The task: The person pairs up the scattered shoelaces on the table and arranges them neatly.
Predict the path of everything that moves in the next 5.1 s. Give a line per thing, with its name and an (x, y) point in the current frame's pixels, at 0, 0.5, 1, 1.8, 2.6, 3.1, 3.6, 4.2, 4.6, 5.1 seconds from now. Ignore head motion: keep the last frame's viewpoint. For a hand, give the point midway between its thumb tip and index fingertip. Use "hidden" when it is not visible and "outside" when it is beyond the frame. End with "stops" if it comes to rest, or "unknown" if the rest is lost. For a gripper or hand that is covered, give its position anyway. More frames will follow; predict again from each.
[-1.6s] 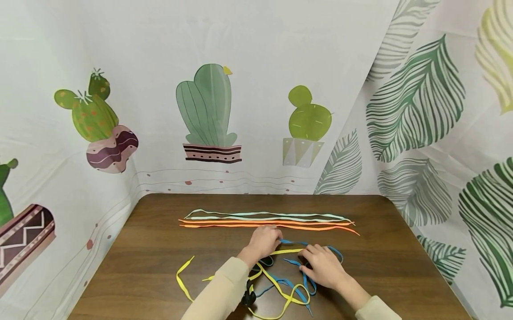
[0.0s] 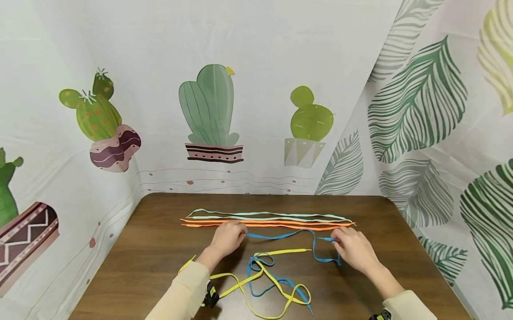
blue shoelace: (303, 231) (291, 234) (281, 237) (270, 226) (267, 225) (267, 225) (269, 232) stops
left hand: (247, 235) (226, 230) (208, 228) (184, 227) (178, 225) (180, 225) (185, 228) (189, 230) stops
right hand: (336, 243) (348, 233) (354, 230) (359, 228) (359, 228) (359, 226) (357, 230) stops

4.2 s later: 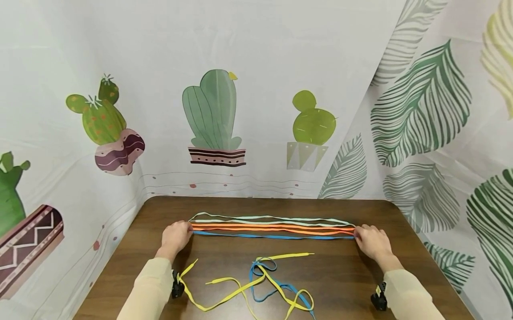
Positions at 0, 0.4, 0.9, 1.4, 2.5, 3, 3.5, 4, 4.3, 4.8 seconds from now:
left hand: (191, 233) (193, 234) (192, 233) (191, 233) (207, 230) (224, 237) (241, 250) (250, 262) (254, 266) (260, 269)
right hand: (360, 240) (359, 239) (359, 238) (358, 239) (348, 233) (337, 237) (327, 241) (316, 249) (312, 252) (308, 253)

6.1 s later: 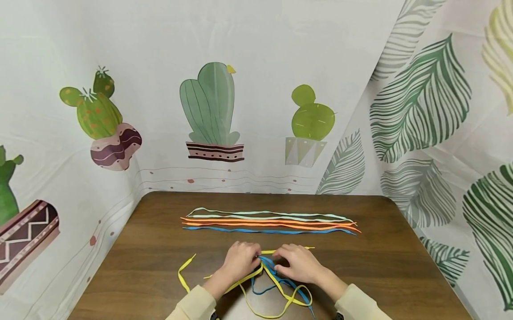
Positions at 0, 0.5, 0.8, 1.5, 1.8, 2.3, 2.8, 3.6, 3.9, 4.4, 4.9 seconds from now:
blue shoelace: (253, 284) (253, 282) (251, 279) (257, 259) (258, 258) (262, 257) (262, 250) (262, 242) (263, 241) (264, 237) (265, 235)
left hand: (259, 259) (264, 260) (261, 260) (249, 260) (243, 260) (231, 259) (215, 251) (197, 245) (189, 242) (182, 239) (174, 237)
right hand: (275, 264) (277, 267) (280, 263) (289, 261) (297, 262) (310, 259) (323, 252) (341, 242) (348, 240) (351, 237) (359, 236)

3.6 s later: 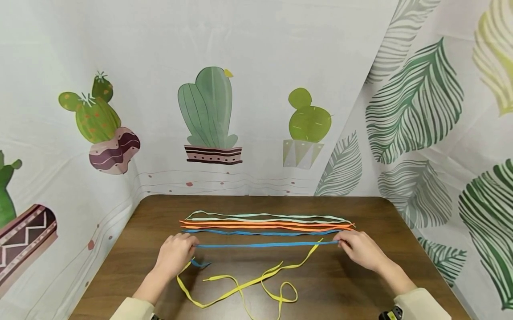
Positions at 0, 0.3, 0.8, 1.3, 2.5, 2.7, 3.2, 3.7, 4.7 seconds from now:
blue shoelace: (261, 244) (262, 244) (263, 239) (263, 237) (267, 236) stops
left hand: (196, 248) (188, 245) (180, 242) (173, 240) (181, 233) (183, 232) stops
right hand: (339, 243) (346, 241) (349, 238) (357, 237) (357, 235) (357, 235) (357, 238) (359, 239) (356, 234)

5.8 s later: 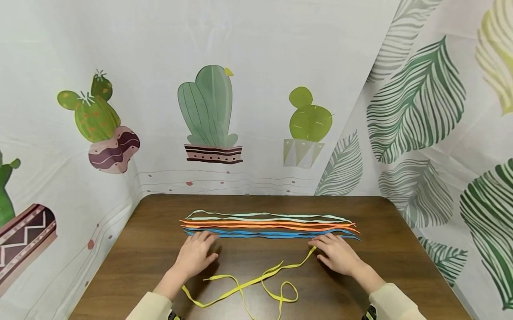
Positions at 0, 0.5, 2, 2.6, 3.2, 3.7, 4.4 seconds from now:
yellow shoelace: (244, 284) (245, 285) (260, 276) (273, 273) (292, 271) stops
yellow shoelace: (281, 308) (281, 308) (272, 307) (257, 300) (246, 299) (242, 300) (242, 300)
left hand: (219, 247) (238, 270) (236, 310) (207, 315) (192, 315) (209, 297) (234, 282)
right hand: (315, 251) (313, 259) (342, 244) (362, 250) (380, 255) (375, 252) (371, 252)

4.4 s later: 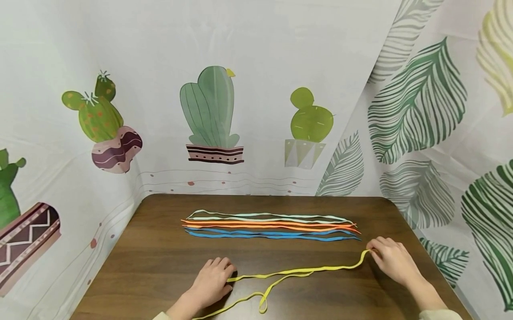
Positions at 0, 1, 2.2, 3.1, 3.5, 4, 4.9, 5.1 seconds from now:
yellow shoelace: (293, 271) (297, 268) (274, 244) (269, 244) stops
left hand: (235, 281) (230, 267) (186, 245) (181, 242) (183, 241) stops
right hand: (372, 253) (373, 246) (369, 242) (359, 243) stops

